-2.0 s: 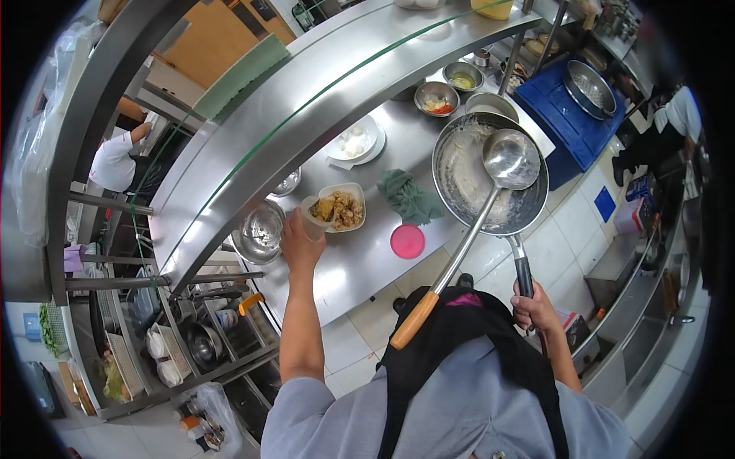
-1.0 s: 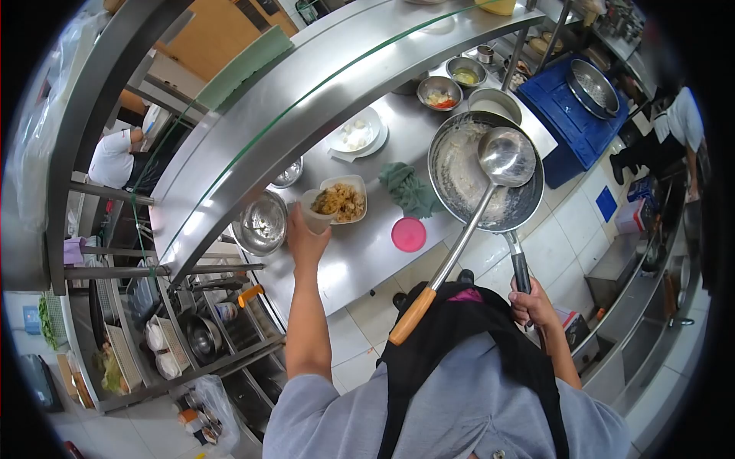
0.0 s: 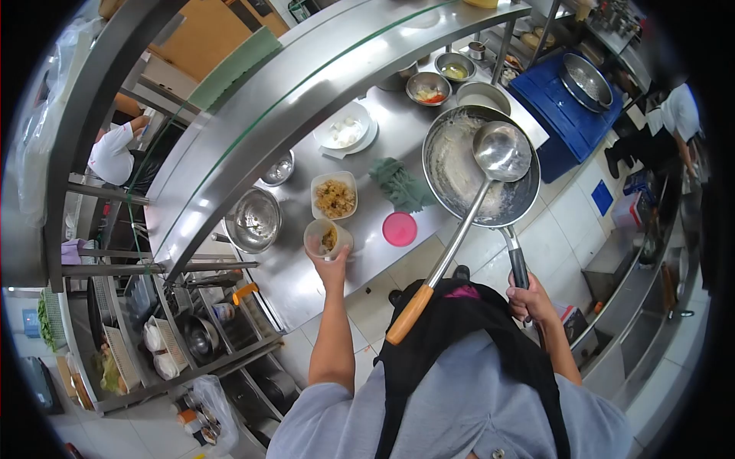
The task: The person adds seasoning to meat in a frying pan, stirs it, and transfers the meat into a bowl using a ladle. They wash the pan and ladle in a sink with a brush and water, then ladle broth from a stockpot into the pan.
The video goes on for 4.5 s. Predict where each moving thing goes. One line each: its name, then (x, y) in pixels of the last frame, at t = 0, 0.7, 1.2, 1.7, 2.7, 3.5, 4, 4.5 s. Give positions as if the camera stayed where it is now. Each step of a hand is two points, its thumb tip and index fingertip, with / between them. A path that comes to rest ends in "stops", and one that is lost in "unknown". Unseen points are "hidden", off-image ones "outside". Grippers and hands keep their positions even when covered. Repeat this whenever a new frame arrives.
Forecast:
frying pan with black handle: (481, 166) (491, 168) (497, 186) (564, 231) (633, 320) (632, 315) stops
steel ladle with wooden handle: (469, 219) (479, 221) (474, 238) (512, 258) (628, 299) (630, 293) (638, 291) (631, 286)
round pink lid: (400, 228) (378, 239) (321, 238) (335, 238) hidden hidden hidden hidden
left hand: (347, 242)/(310, 233) (364, 240)/(357, 233) (343, 250)/(330, 231) (345, 245)/(334, 216) unknown
right hand: (509, 289)/(520, 286) (526, 291)/(536, 286) (499, 324)/(510, 321) (529, 344)/(532, 342) (628, 327)/(625, 335) (640, 325)/(638, 334) (663, 303)/(664, 303) (663, 302)/(660, 304)

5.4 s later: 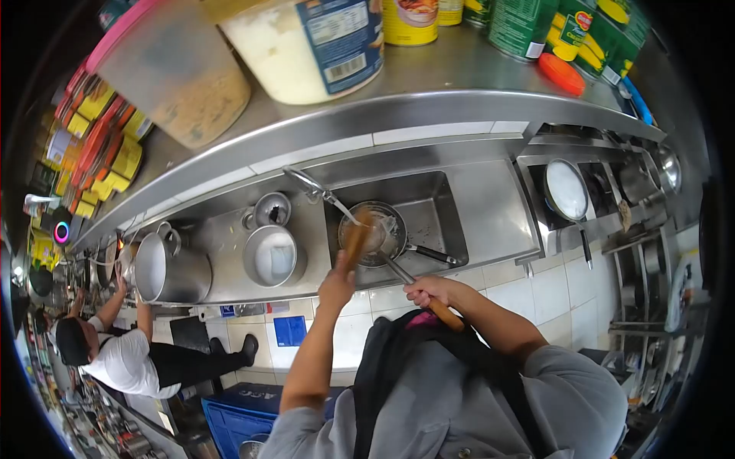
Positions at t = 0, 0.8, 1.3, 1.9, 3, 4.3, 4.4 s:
steel ladle with wooden handle: (399, 271) (431, 228) stops
bamboo wok brush: (354, 243) (370, 255) (366, 254) (362, 252) (357, 249) (377, 259) (376, 261)
stove control knob: (528, 270) (528, 270) (540, 255) (547, 250) (549, 250) (546, 264) (546, 264)
left hand: (353, 271)/(341, 249) (370, 273)/(359, 257) (371, 277)/(358, 263) (369, 277)/(355, 263) (365, 275)/(351, 260) (368, 267)/(382, 269) (373, 265)/(386, 261)
right hand: (402, 287)/(412, 287) (495, 261)/(489, 261) (559, 248)/(557, 249) (560, 249)/(549, 250) (560, 249)/(551, 251) (377, 220)/(370, 224) (348, 210)/(343, 212)

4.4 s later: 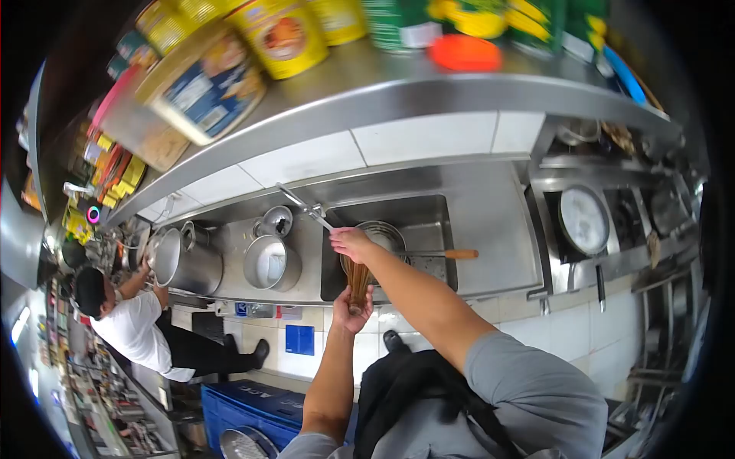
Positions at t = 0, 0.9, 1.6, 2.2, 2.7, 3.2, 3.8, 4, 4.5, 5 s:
steel ladle with wooden handle: (423, 254) (374, 285) (392, 270) (396, 272) (399, 246) (394, 252) (406, 254) (394, 257) (393, 248) (392, 259)
bamboo wok brush: (357, 279) (351, 258) (364, 254) (360, 248) (323, 257) (342, 246) (324, 242) (330, 251) (328, 244) (356, 235)
left hand: (349, 282)/(363, 280) (346, 277)/(345, 259) (359, 269)/(363, 259) (355, 270)/(352, 255) (330, 276)/(319, 265) (348, 278)/(337, 257) (325, 273)/(317, 253) (330, 270)/(326, 253) (332, 273)/(328, 254) (346, 272)/(349, 251)
right hand: (333, 227)/(330, 229) (383, 303)/(390, 300) (405, 293)/(409, 283) (410, 292)/(413, 286) (431, 281)/(434, 269) (418, 281)/(424, 269) (432, 285)/(440, 278) (427, 277)/(438, 275) (423, 267)/(433, 263) (412, 272)/(418, 269)

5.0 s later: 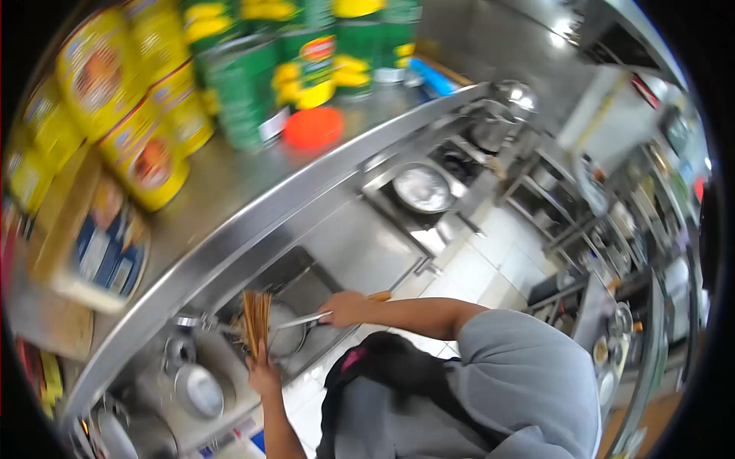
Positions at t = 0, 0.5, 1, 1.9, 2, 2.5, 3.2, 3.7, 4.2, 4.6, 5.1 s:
steel ladle with wooden handle: (301, 320) (318, 316) (303, 299) (310, 308) (310, 309) (311, 311) (304, 310) (314, 311) (320, 312) (313, 307) (306, 328)
bamboo wok brush: (256, 321) (242, 336) (233, 338) (233, 346) (239, 337) (239, 340) (249, 340) (243, 352) (234, 346) (230, 357) (227, 356)
left hand: (270, 356)/(261, 338) (253, 365)/(241, 349) (254, 369)/(241, 353) (247, 374)/(238, 358) (253, 371)/(243, 355) (252, 370)/(242, 355) (271, 368)/(257, 356) (256, 372)/(243, 359) (250, 375)/(238, 359) (253, 383)/(235, 372) (254, 376)/(235, 367)
right hand: (324, 319)/(325, 314) (340, 309)/(338, 298) (329, 296)/(326, 284) (334, 302)/(330, 291) (333, 303)/(330, 291) (335, 306)/(333, 295) (334, 316)/(340, 314) (344, 315)/(345, 312) (345, 303)/(339, 292) (342, 310)/(346, 306) (317, 326)/(324, 333)

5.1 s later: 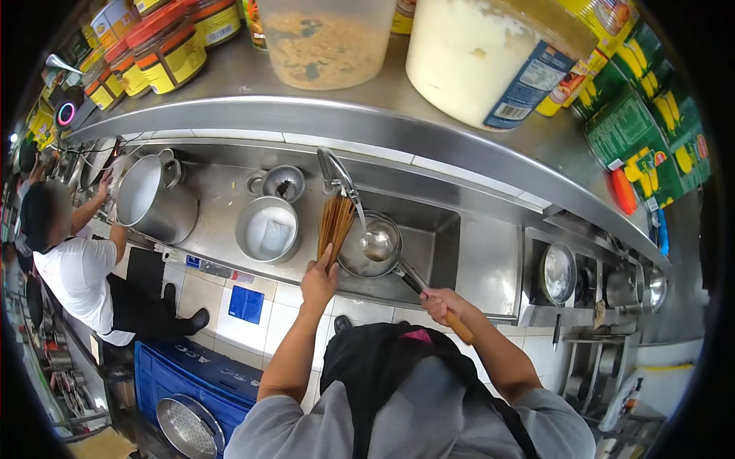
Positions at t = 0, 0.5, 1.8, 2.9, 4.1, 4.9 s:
frying pan with black handle: (369, 244) (369, 244) (369, 244) (367, 247) (374, 252) (385, 249)
steel ladle with wooden handle: (411, 275) (411, 283) (496, 281) stops
bamboo wok brush: (334, 229) (356, 238) (384, 238) (397, 254) (390, 242) (382, 265)
chrome swivel faucet: (338, 173) (338, 173) (349, 186) stops
left hand: (336, 265)/(330, 243) (341, 259)/(347, 249) (369, 247)/(366, 252) (387, 264)/(384, 261) (373, 249)/(371, 241) (375, 270)/(375, 269)
right hand: (426, 284)/(425, 294) (418, 301)/(420, 304) (354, 210)/(349, 206) (396, 277)/(411, 296) (410, 278)/(424, 284) (426, 279)/(441, 281)

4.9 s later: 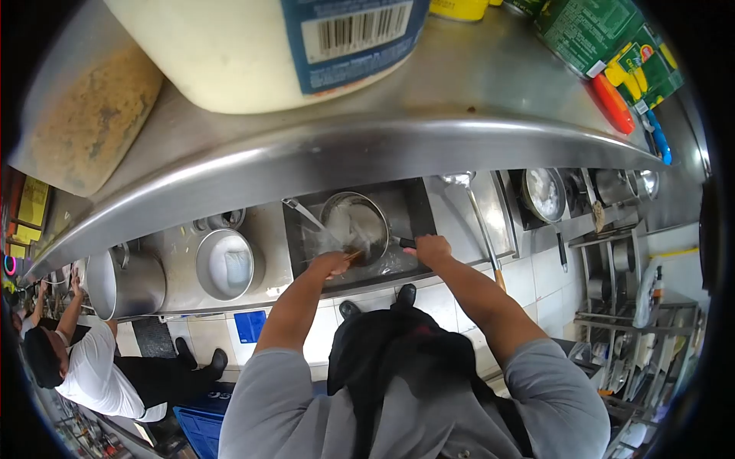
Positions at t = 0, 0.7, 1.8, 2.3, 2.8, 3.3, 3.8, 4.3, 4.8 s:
frying pan with black handle: (354, 228) (345, 231) (355, 239) (349, 238) (335, 247) (341, 227) (333, 242) (329, 240) (334, 233)
bamboo wok brush: (355, 250) (360, 255) (329, 229) (359, 220) (362, 226) (323, 229) (326, 227) (348, 224) (315, 229)
left hand: (349, 258)/(350, 256) (348, 264)/(348, 261) (334, 239)/(334, 227) (360, 227)/(354, 215) (350, 232)/(353, 223) (326, 245)/(318, 231) (326, 254)/(325, 235) (338, 253)/(339, 237) (323, 249)/(320, 232)
right hand: (405, 249)/(422, 244) (398, 250)/(414, 244) (399, 253)/(420, 254) (389, 260)/(413, 267) (379, 268)/(387, 271) (395, 291)/(394, 276) (393, 304)/(390, 289) (391, 302)/(391, 288) (395, 299)/(398, 287)

